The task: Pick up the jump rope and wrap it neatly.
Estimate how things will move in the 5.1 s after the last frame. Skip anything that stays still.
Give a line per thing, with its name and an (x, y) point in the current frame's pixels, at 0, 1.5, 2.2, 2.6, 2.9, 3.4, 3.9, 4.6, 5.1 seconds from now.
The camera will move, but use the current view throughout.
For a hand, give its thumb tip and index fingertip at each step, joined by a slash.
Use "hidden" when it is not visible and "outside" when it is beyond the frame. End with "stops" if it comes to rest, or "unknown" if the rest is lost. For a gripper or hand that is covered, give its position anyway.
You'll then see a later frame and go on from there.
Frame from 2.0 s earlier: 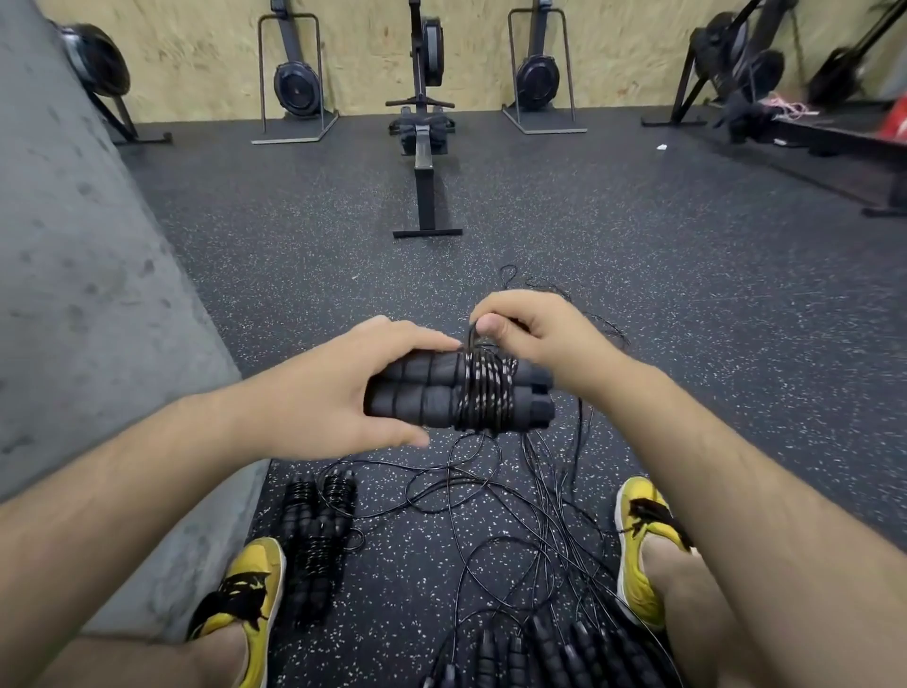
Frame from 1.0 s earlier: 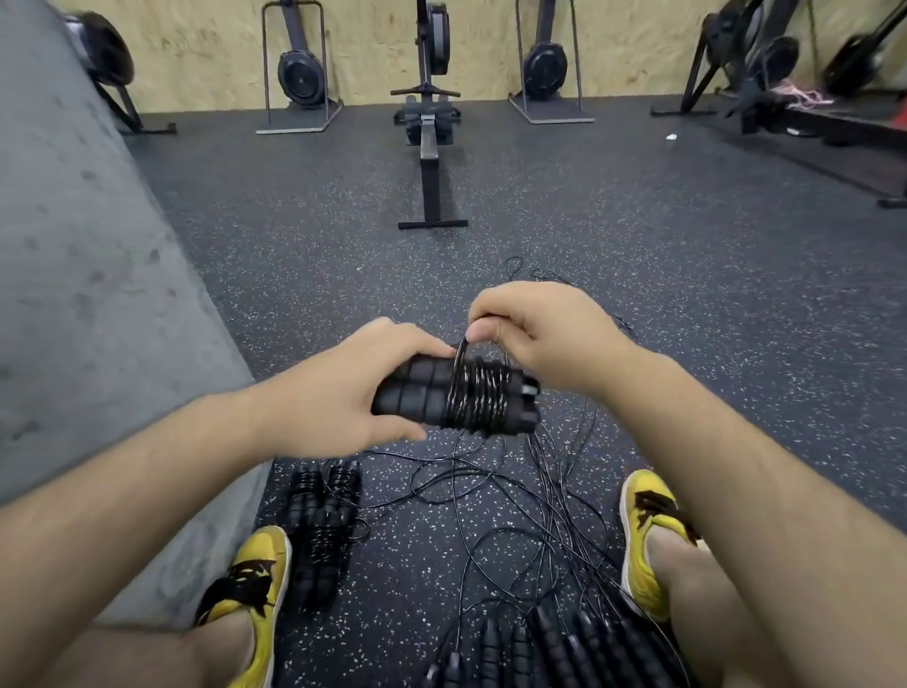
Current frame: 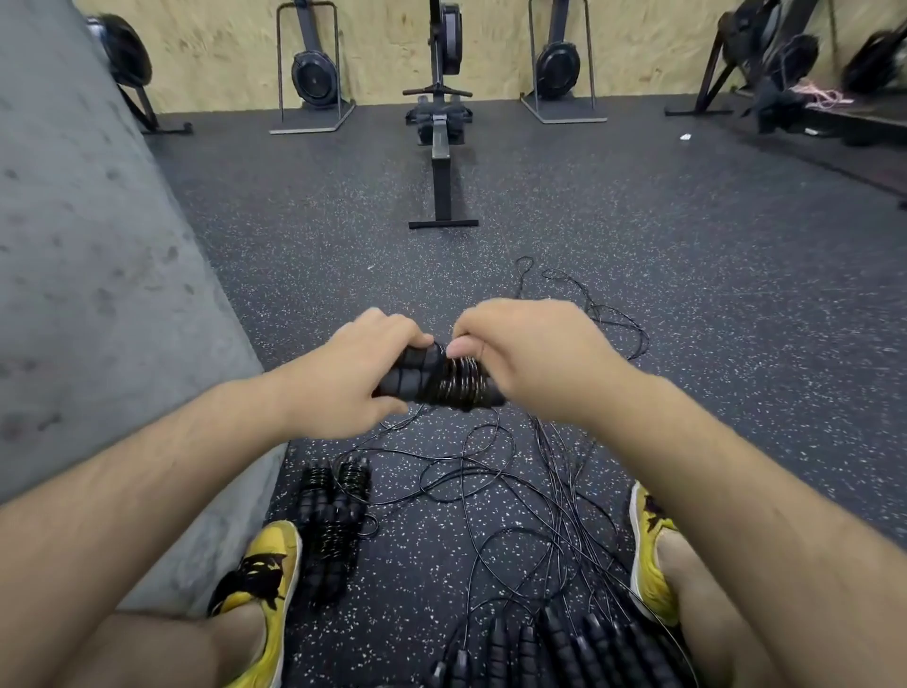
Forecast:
black jump rope with foam handles: (441, 379) (429, 256) (418, 235) (415, 232) (425, 240) (431, 254) (428, 256) (452, 247) (459, 243)
left hand: (409, 405)/(426, 345) (418, 290)/(429, 263) (393, 235)/(416, 188) (387, 232)/(411, 181) (396, 242)/(421, 194) (403, 256)/(428, 213) (402, 255)/(423, 210) (438, 270)/(458, 219) (442, 264)/(462, 219)
right hand: (447, 333)/(458, 343) (426, 322)/(423, 249) (507, 313)/(473, 262) (505, 328)/(472, 291) (482, 337)/(454, 321) (439, 327)/(452, 344) (447, 311)/(455, 330) (446, 319)/(459, 335) (456, 316)/(466, 281)

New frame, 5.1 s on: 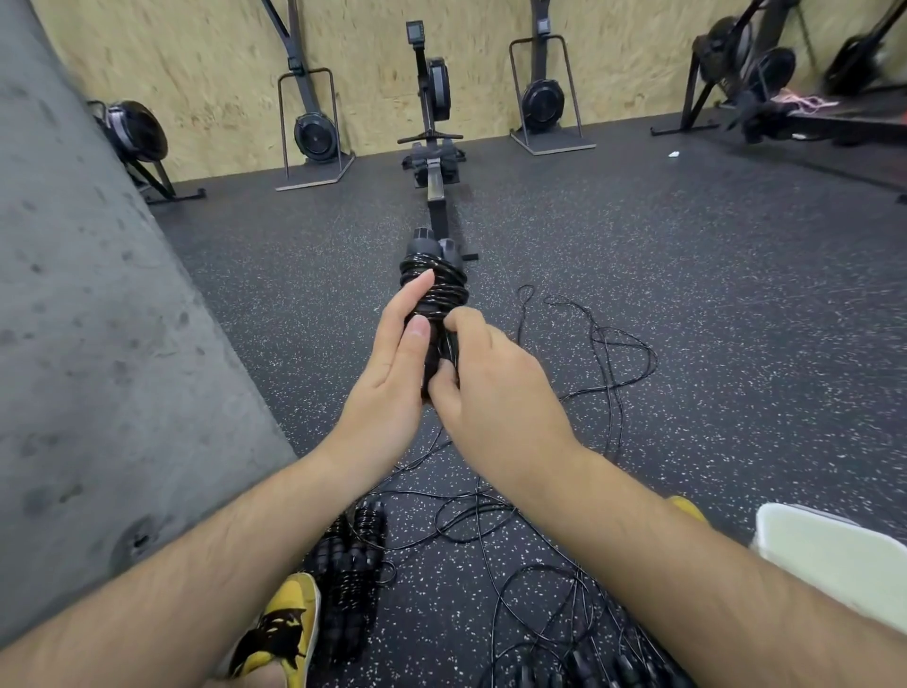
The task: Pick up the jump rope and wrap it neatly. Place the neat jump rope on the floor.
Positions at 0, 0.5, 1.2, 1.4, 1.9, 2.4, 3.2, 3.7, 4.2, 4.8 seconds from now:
black jump rope with foam handles: (437, 298) (437, 307) (441, 313) (438, 318) (415, 314) (382, 354) (360, 549) (341, 665) (331, 661) (331, 661)
left hand: (422, 319)/(437, 276) (425, 324)/(442, 279) (431, 339)/(448, 299) (426, 341)/(443, 301) (407, 357)/(429, 304) (376, 414)/(379, 349) (352, 555)/(356, 537) (329, 662)/(324, 650) (395, 632)/(398, 646) (518, 657)/(515, 635)
right hand: (440, 366)/(447, 332) (449, 359)/(446, 351) (428, 374)/(440, 374) (425, 370)/(436, 371) (418, 368)/(430, 347) (374, 399)/(391, 355) (366, 579)/(354, 537) (333, 682)/(333, 651) (404, 634)/(400, 630) (542, 659)/(539, 640)

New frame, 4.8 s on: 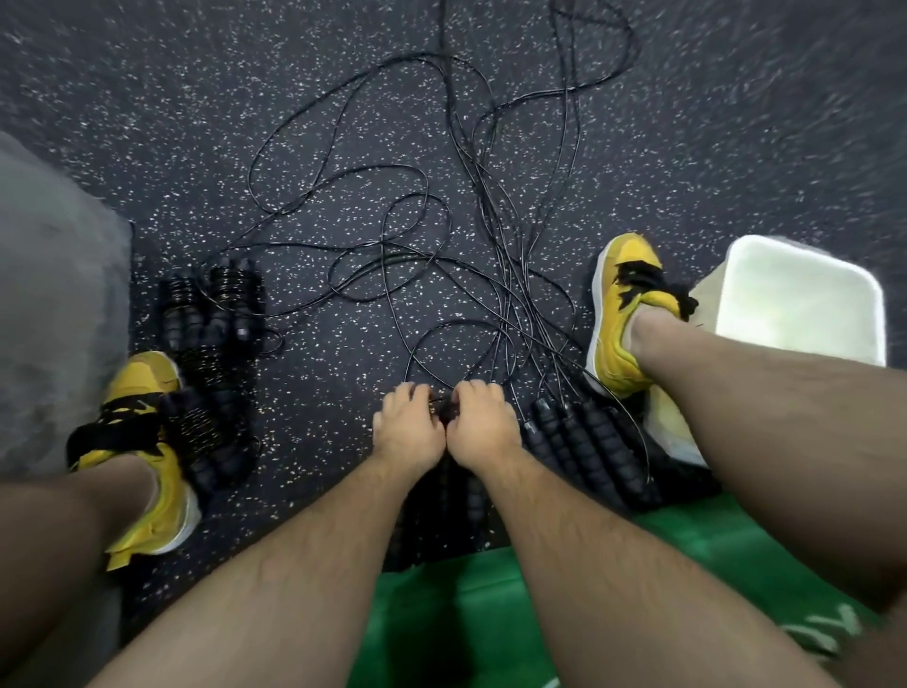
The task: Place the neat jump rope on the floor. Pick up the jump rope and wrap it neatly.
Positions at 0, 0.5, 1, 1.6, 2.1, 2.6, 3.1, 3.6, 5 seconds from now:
black jump rope with foam handles: (445, 482) (422, 455) (374, 449) (368, 419) (332, 377) (328, 308) (371, 274) (277, 214) (251, 218)
left hand: (431, 415)/(429, 394) (384, 407)/(386, 423) (299, 372)/(289, 360) (292, 299)/(286, 347) outside/(291, 73) outside unknown
right hand: (457, 416)/(455, 397) (413, 398)/(416, 401) (367, 367)/(384, 407) (433, 288)/(445, 304) outside outside outside unknown

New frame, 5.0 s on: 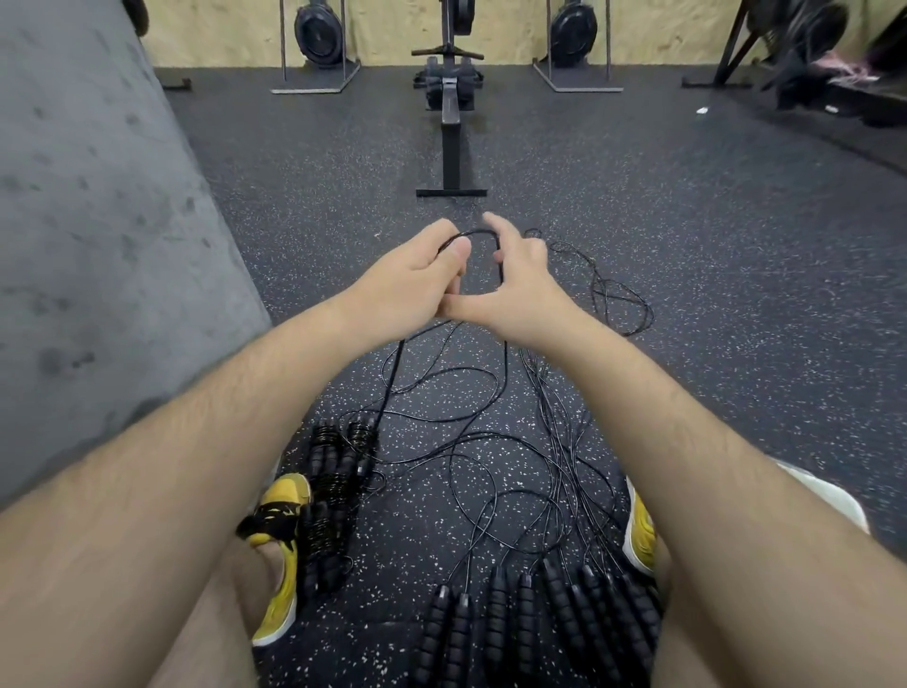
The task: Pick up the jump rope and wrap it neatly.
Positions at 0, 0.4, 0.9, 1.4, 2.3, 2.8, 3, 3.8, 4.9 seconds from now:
black jump rope with foam handles: (453, 397) (436, 403) (447, 409) (439, 396) (449, 402) (436, 404) (440, 410) (462, 431) (461, 406)
left hand: (464, 243)/(461, 271) (456, 216)/(458, 244) (475, 316)/(475, 347) (456, 207)/(479, 240) (436, 210)/(473, 258) (449, 249)/(464, 280) (456, 232)/(476, 262) (456, 241)/(476, 267) (457, 284)/(478, 286)
right hand: (431, 302)/(481, 221) (415, 324)/(436, 312) (516, 230)/(502, 254) (426, 309)/(422, 338) (443, 301)/(438, 326) (458, 338)/(445, 326) (416, 360)/(417, 368) (440, 370)/(443, 376) (460, 291)/(472, 311)

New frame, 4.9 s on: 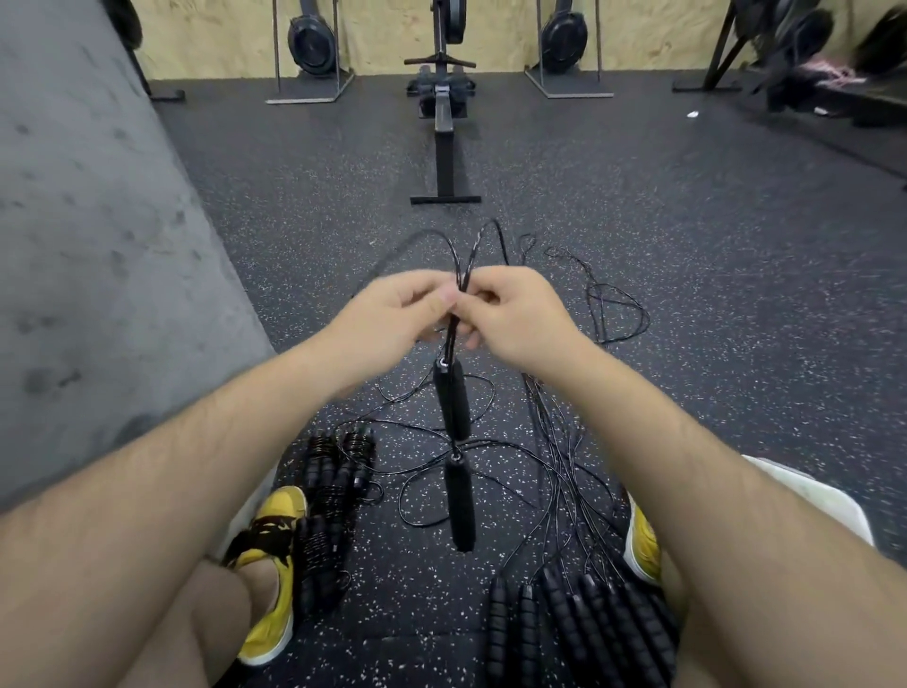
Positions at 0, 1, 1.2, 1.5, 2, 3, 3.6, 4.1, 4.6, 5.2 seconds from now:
black jump rope with foam handles: (455, 418) (459, 406) (462, 409) (456, 417) (478, 402) (476, 368) (459, 324) (467, 310) (455, 269) (403, 289)
left hand: (448, 295)/(470, 297) (473, 332)/(472, 332) (472, 341)/(472, 346) (471, 331)/(473, 334) (467, 321)/(471, 326) (440, 368)/(452, 315) (428, 350)/(426, 312) (475, 344)/(468, 258) (464, 302)/(459, 219) (398, 319)/(411, 242)
right hand: (452, 302)/(464, 321) (472, 285)/(474, 301) (482, 258)/(484, 277) (470, 293)/(480, 315) (466, 270)/(477, 294) (439, 384)/(460, 355) (460, 362)/(477, 287) (470, 345)/(486, 273) (315, 368)/(333, 331) (456, 305)/(454, 323)

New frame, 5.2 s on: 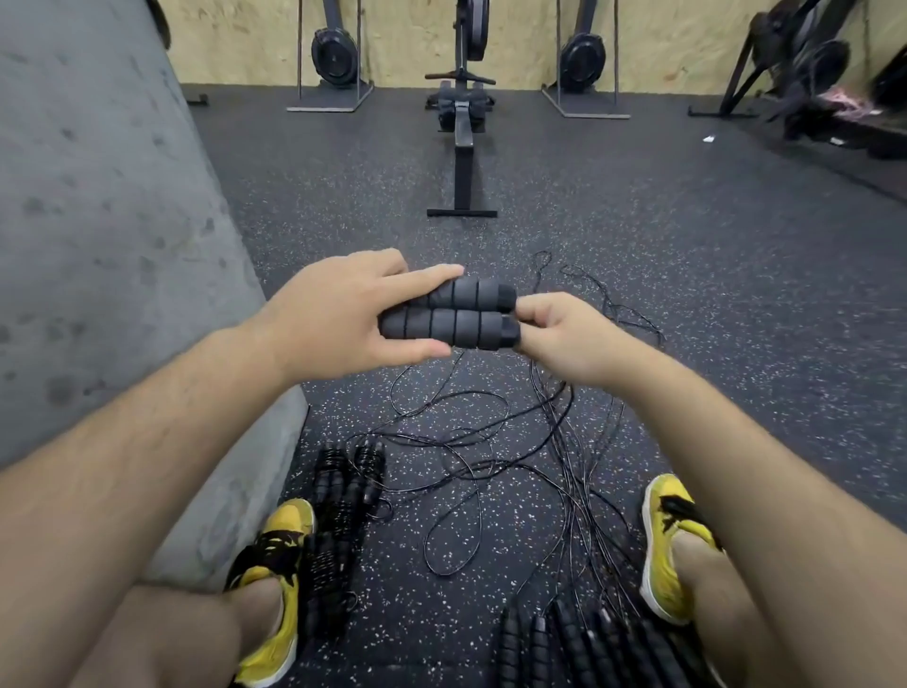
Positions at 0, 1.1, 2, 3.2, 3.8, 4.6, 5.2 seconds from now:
black jump rope with foam handles: (444, 314) (464, 334) (465, 290) (431, 332) (388, 330) (447, 386) (425, 332)
left hand: (441, 346)/(455, 265) (463, 370)/(438, 293) (474, 326)/(433, 271) (440, 357)/(418, 308) (400, 363)/(366, 323) (443, 415)/(437, 355) (420, 361)/(409, 297)
right hand: (495, 332)/(493, 350) (510, 338)/(505, 342) (483, 345)/(472, 381) (461, 366)/(451, 388) (406, 378)/(424, 411) (471, 330)/(466, 340) (448, 370)/(446, 381)

